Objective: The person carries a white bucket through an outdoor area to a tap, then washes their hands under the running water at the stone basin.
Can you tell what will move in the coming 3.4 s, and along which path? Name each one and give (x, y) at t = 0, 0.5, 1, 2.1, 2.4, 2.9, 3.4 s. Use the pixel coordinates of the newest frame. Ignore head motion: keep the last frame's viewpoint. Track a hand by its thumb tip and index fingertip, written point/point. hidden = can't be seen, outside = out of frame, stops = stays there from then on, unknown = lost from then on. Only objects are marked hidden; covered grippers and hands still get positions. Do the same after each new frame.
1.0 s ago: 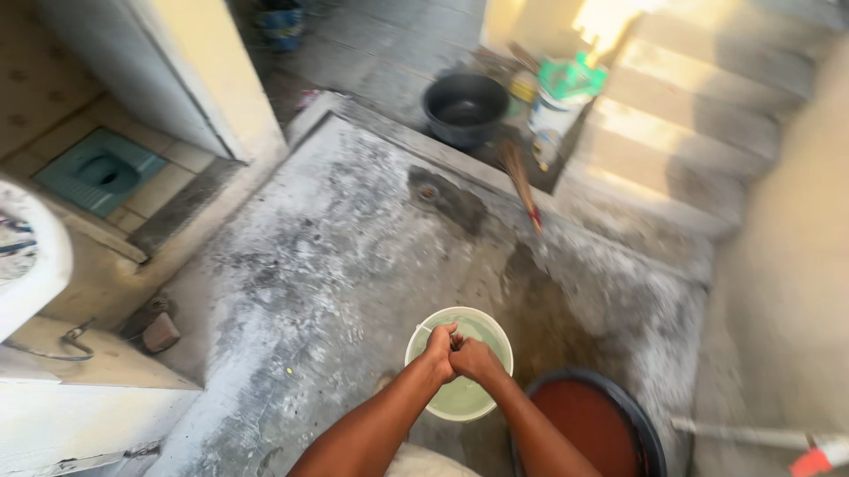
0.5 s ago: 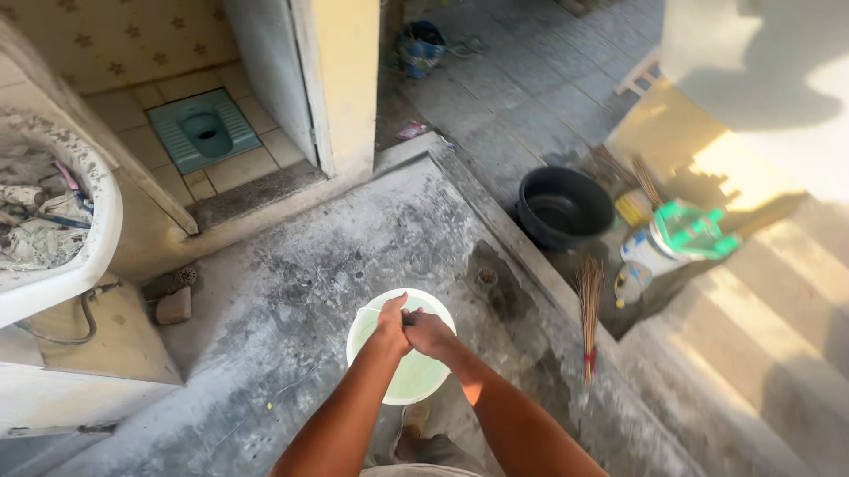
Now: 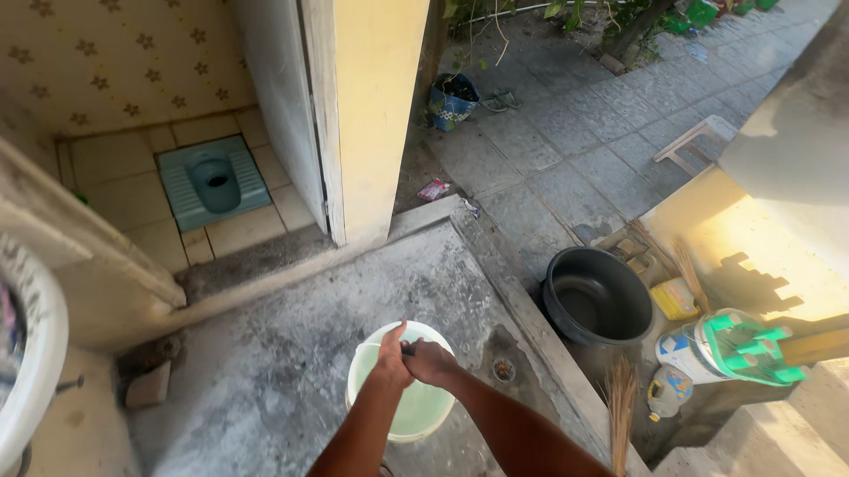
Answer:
white plastic bucket: (403, 382) (440, 244) (495, 156) (614, 122) (649, 121) (681, 88) (678, 69)
left hand: (402, 318)/(402, 342) (450, 208)/(448, 225) (501, 138)/(499, 151) (608, 104)/(612, 115) (647, 103)/(649, 116) (683, 80)/(679, 85) (680, 55)/(681, 61)
right hand: (398, 348)/(406, 355) (445, 228)/(444, 234) (495, 139)/(494, 152) (604, 109)/(603, 119) (645, 100)/(644, 110) (681, 76)/(676, 85) (677, 61)/(674, 71)

